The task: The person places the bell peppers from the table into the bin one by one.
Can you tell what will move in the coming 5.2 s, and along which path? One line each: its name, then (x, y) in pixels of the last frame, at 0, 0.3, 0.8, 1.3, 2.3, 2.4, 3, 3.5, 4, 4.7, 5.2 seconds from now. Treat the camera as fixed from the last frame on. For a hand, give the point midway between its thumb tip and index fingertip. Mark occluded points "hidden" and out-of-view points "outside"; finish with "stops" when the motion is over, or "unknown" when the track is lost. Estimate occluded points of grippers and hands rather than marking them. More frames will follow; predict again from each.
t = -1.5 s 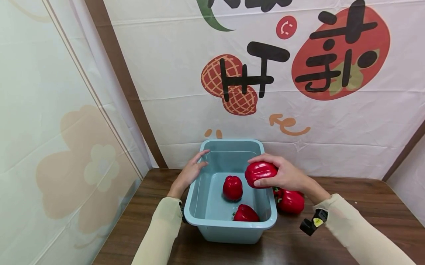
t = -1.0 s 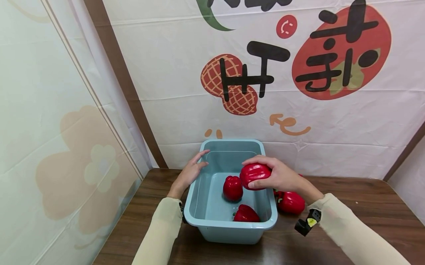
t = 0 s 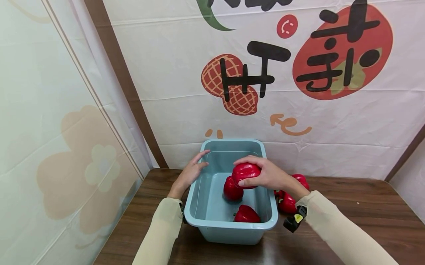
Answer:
red bell pepper: (246, 175) (246, 175) (246, 175) (245, 175) (245, 179) (245, 178) (244, 179) (243, 181) (246, 195) stops

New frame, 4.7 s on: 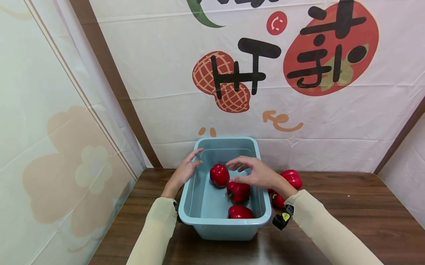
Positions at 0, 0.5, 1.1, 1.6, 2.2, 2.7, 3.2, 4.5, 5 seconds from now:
right hand: (222, 172) (229, 162) (247, 156) (260, 158) (272, 167) (274, 174) (274, 180) (269, 190) (268, 192)

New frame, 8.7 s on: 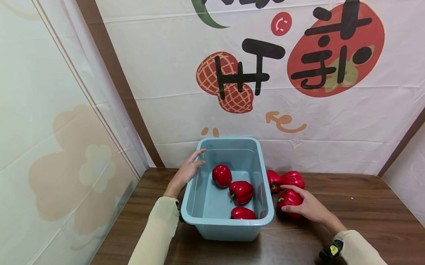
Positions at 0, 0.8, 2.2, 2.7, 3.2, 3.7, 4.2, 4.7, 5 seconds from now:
red bell pepper: (290, 203) (294, 201) (298, 191) (298, 189) (297, 187) (298, 184) (298, 181) (297, 179) (295, 177)
right hand: (274, 196) (276, 194) (279, 185) (279, 183) (279, 182) (279, 178) (280, 176) (278, 174) (277, 172)

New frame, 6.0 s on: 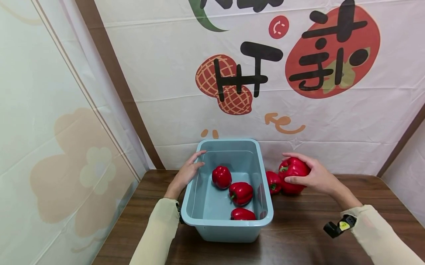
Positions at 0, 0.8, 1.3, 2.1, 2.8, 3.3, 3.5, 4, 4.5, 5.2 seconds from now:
red bell pepper: (294, 171) (293, 166) (292, 163) (287, 161) (284, 159) (280, 158) (278, 158) (273, 158) (269, 156) (264, 156)
right hand: (276, 167) (278, 161) (275, 159) (270, 156) (267, 154) (263, 154) (262, 154) (257, 153) (252, 152) (247, 152)

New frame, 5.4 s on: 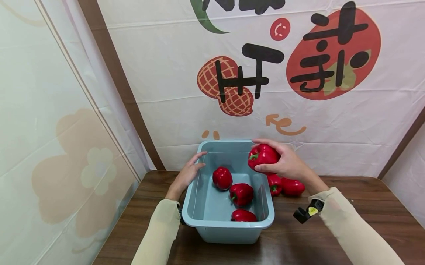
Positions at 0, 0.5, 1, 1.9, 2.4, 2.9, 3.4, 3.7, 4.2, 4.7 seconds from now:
red bell pepper: (264, 158) (259, 160) (256, 162) (251, 166) (248, 169) (247, 171) (243, 173) (243, 175) stops
right hand: (246, 154) (242, 157) (238, 158) (233, 163) (231, 166) (229, 168) (226, 171) (225, 173) (224, 176) (224, 178)

